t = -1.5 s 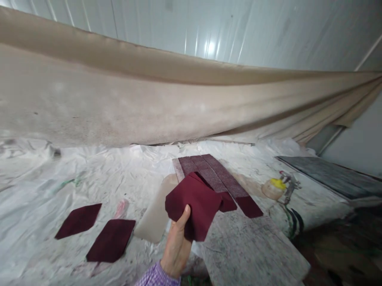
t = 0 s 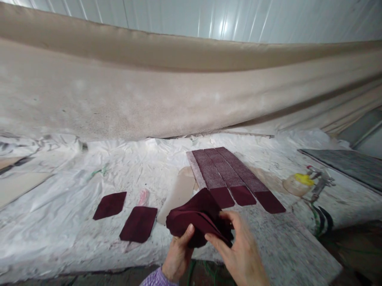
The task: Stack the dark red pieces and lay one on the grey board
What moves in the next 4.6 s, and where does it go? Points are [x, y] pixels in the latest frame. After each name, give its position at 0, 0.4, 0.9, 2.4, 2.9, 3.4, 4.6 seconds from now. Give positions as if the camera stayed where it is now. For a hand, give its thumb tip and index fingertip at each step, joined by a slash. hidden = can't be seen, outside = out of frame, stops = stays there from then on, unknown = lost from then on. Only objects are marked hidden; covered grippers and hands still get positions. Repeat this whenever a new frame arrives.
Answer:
stack of dark red fabric pieces: [198, 218] [174, 220] [158, 226] [207, 210] [201, 208] [202, 215] [196, 210]
left hand: [191, 223]/[192, 218] [157, 219]/[175, 213] unknown
right hand: [211, 229]/[220, 217] [181, 219]/[183, 214] [163, 218]/[167, 217] [223, 187]/[222, 201] [214, 186]/[216, 201] [205, 210]/[214, 200] [207, 199]/[211, 187]

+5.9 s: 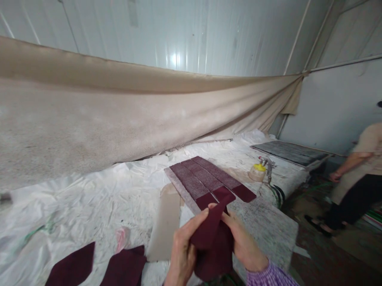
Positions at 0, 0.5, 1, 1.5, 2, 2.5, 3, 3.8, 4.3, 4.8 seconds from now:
stack of dark red fabric pieces: [213, 241] [212, 235] [212, 234] [213, 231] [209, 232] [200, 235] [209, 240] [203, 233] [200, 228] [213, 240]
left hand: [204, 228]/[204, 217] [205, 228]/[208, 220] [206, 219]/[206, 213] [203, 217]/[205, 216] [201, 219]/[202, 215] [201, 221]/[201, 216] [203, 226]/[197, 220] [198, 221]/[198, 219] [195, 223]/[197, 221] [204, 229]/[204, 218]
right hand: [215, 214]/[206, 211] [218, 222]/[210, 215] [220, 215]/[227, 191] [219, 213]/[219, 203] [216, 214]/[218, 214] [209, 225]/[201, 214] [212, 214]/[207, 210] [209, 222]/[206, 214] [212, 220]/[208, 216] [219, 215]/[211, 208]

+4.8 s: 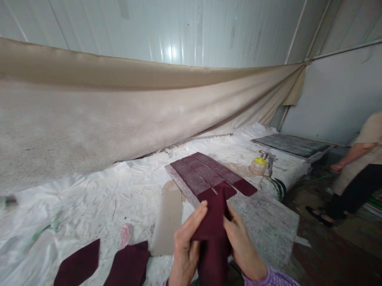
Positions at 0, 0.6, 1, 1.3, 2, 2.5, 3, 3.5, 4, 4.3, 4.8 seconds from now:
stack of dark red fabric pieces: [213, 237] [213, 221] [199, 222] [204, 224] [201, 222] [199, 223] [193, 227] [192, 228] [194, 228] [194, 226] [192, 222]
left hand: [204, 226]/[203, 215] [198, 224]/[201, 208] [196, 211]/[200, 214] [191, 213]/[193, 212] [188, 214]/[194, 208] [188, 220]/[193, 210] [183, 223]/[186, 217] [181, 222]/[185, 215] [184, 222]/[188, 217] [184, 221]/[188, 215] [184, 223]/[190, 220]
right hand: [218, 212]/[210, 205] [211, 218]/[206, 211] [211, 214]/[206, 208] [212, 202]/[212, 199] [211, 211]/[212, 201] [210, 206]/[214, 208] [206, 212]/[208, 202] [211, 213]/[201, 203] [214, 215]/[205, 211] [215, 220]/[211, 212] [202, 224]/[200, 210]

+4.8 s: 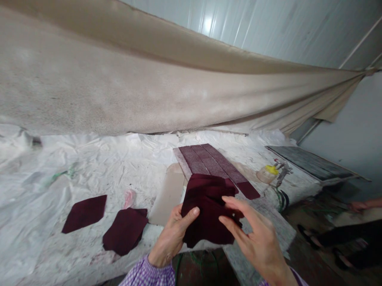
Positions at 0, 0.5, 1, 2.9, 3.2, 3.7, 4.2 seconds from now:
stack of dark red fabric pieces: [210, 210] [210, 211] [209, 210] [176, 213] [177, 219] [181, 216] [181, 216]
dark red fabric piece: hidden hidden hidden [220, 200] [212, 188] stops
left hand: [201, 208]/[206, 206] [201, 209]/[204, 208] [200, 209]/[204, 207] [169, 210]/[170, 207] [168, 214]/[169, 215] [172, 210]/[173, 211] [174, 211]/[176, 211]
right hand: [223, 215]/[223, 201] [229, 214]/[213, 210] [229, 211]/[213, 208] [226, 196]/[225, 198] [219, 188]/[220, 185] stops

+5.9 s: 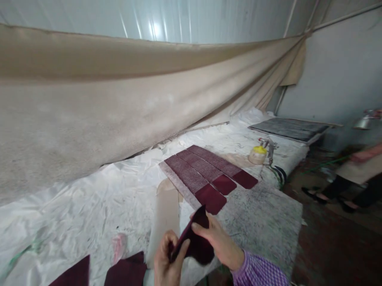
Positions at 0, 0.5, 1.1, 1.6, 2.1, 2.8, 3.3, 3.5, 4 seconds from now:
stack of dark red fabric pieces: [194, 238] [183, 262] [183, 274] [183, 271] outside outside outside [173, 280] outside
left hand: [185, 246]/[175, 248] [181, 254]/[176, 247] [178, 260]/[180, 252] [185, 263]/[188, 244] [187, 278]/[190, 253] outside/[188, 265] [156, 266]/[167, 258] [162, 274]/[168, 257] [153, 285]/[165, 262]
right hand: [192, 229]/[187, 228] [195, 258]/[192, 247] [192, 266]/[191, 256] [201, 274]/[199, 265] [207, 271]/[203, 257] [196, 262]/[195, 259] [183, 265]/[182, 244] [188, 269]/[189, 252] [196, 270]/[198, 234]

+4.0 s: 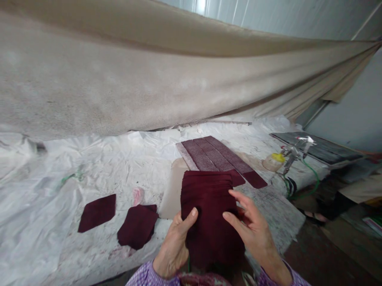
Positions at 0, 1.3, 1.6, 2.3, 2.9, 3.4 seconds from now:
stack of dark red fabric pieces: [211, 218] [218, 219] [208, 210] [212, 218] [212, 220] [212, 225]
left hand: [198, 208]/[201, 202] [198, 207]/[204, 205] [187, 200]/[196, 197] [179, 208]/[198, 200] [201, 219]/[201, 208] [203, 223]/[202, 210]
right hand: [227, 212]/[229, 192] [227, 211]/[222, 205] [252, 209]/[245, 206] [222, 214]/[217, 201] [221, 216]/[218, 205] [226, 216]/[227, 204]

